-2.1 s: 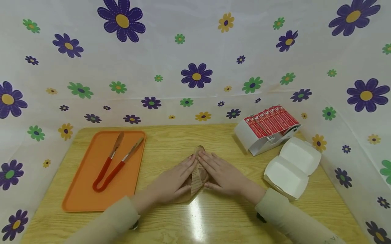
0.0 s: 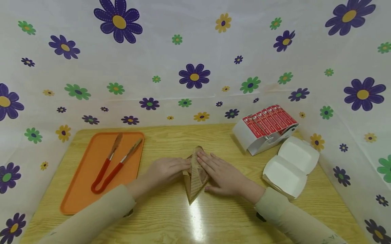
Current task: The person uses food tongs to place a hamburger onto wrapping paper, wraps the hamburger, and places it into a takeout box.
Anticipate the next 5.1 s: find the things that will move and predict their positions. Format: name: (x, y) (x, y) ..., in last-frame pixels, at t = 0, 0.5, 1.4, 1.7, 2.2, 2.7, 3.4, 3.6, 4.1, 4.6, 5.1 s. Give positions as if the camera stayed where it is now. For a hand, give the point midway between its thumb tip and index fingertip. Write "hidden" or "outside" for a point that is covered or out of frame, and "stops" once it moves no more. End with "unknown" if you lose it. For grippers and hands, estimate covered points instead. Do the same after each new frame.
hamburger wrapped in brown paper: (194, 174) (194, 174) (194, 173) (195, 173) (196, 173) (196, 172) (199, 169) (201, 170) (197, 170) (200, 168) (202, 169)
left hand: (189, 166) (188, 169) (176, 181) (187, 170) (191, 168) (198, 157) (201, 155) (201, 157) (202, 157) (201, 158) (202, 172)

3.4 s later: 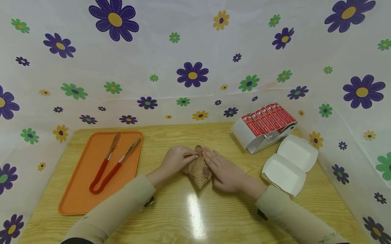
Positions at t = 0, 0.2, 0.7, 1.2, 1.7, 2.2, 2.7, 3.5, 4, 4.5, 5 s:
red sealing sticker: (251, 126) (251, 126) (251, 126) (251, 126) (251, 126) (251, 126) (251, 126) (251, 126) (246, 119) (248, 119) (249, 120)
left hand: (199, 155) (200, 156) (201, 157) (200, 158) (201, 171) (201, 176) (201, 182) stops
right hand: (208, 163) (211, 159) (200, 160) (205, 161) (203, 162) (202, 162) (205, 153) (245, 111) (246, 117) stops

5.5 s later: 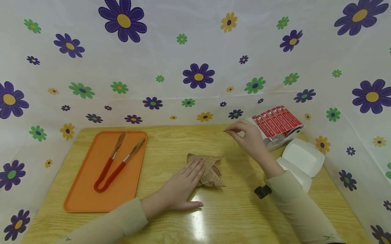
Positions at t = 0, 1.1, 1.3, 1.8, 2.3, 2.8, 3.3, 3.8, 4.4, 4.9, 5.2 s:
hamburger wrapped in brown paper: (206, 170) (206, 172) (206, 172) (206, 172) (198, 171) (195, 171) (197, 171) stops
red sealing sticker: (230, 131) (205, 159) (205, 160) (200, 158) (200, 161) stops
right hand: (227, 131) (196, 154) (196, 155) (203, 148) (203, 163) (199, 163) (201, 161) (238, 147) (305, 161) (313, 177) (308, 180)

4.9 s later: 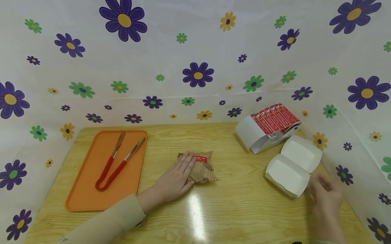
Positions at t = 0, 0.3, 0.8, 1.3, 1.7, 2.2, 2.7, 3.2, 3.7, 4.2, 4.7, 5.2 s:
hamburger wrapped in brown paper: (199, 169) (199, 169) (199, 168) (199, 168) (198, 168) (198, 168) (195, 170) (191, 170) (190, 171) (186, 171) (185, 171) (187, 165)
red sealing sticker: (199, 159) (199, 158) (199, 159) (199, 159) (199, 159) (199, 159) (195, 160) (191, 161) (189, 161) (186, 162) (185, 162) (187, 155)
clamshell takeout box: (293, 167) (293, 167) (299, 167) (314, 153) (287, 137) (242, 143) (229, 155) (224, 157) stops
right hand: (311, 173) (306, 176) (313, 177) (327, 164) (304, 146) (260, 145) (245, 156) (241, 158) (214, 158) (196, 166) (194, 168) (197, 162)

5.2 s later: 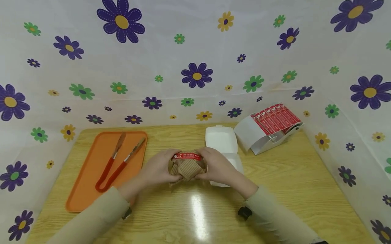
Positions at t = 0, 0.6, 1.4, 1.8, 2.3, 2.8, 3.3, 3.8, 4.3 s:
hamburger wrapped in brown paper: (187, 166) (219, 158) (221, 167) (221, 168) (221, 167) (220, 167) (212, 167) stops
red sealing sticker: (187, 156) (218, 149) (222, 159) (221, 159) (219, 160) (218, 159) (212, 160) stops
clamshell takeout box: (224, 155) (224, 155) (224, 155) (219, 153) (217, 153) (217, 153) (211, 154) stops
left hand: (184, 163) (212, 157) (216, 168) (213, 165) (213, 168) (211, 168) (206, 167) stops
right hand: (196, 162) (224, 157) (229, 166) (231, 163) (231, 166) (229, 167) (223, 165) stops

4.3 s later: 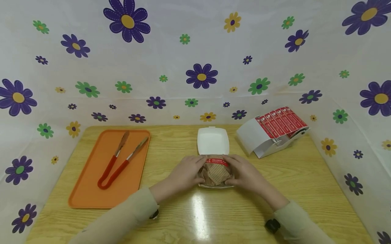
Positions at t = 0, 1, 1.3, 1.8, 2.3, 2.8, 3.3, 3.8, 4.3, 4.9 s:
clamshell takeout box: (214, 155) (214, 157) (214, 157) (215, 156) (215, 161) (215, 168) (216, 170) (216, 171) stops
left hand: (207, 167) (198, 145) (199, 145) (199, 142) (200, 145) (201, 159) (202, 170) (206, 174) (206, 173) (210, 179)
right hand: (224, 167) (229, 147) (228, 146) (231, 143) (235, 145) (233, 158) (229, 173) (230, 176) (230, 178) (228, 179)

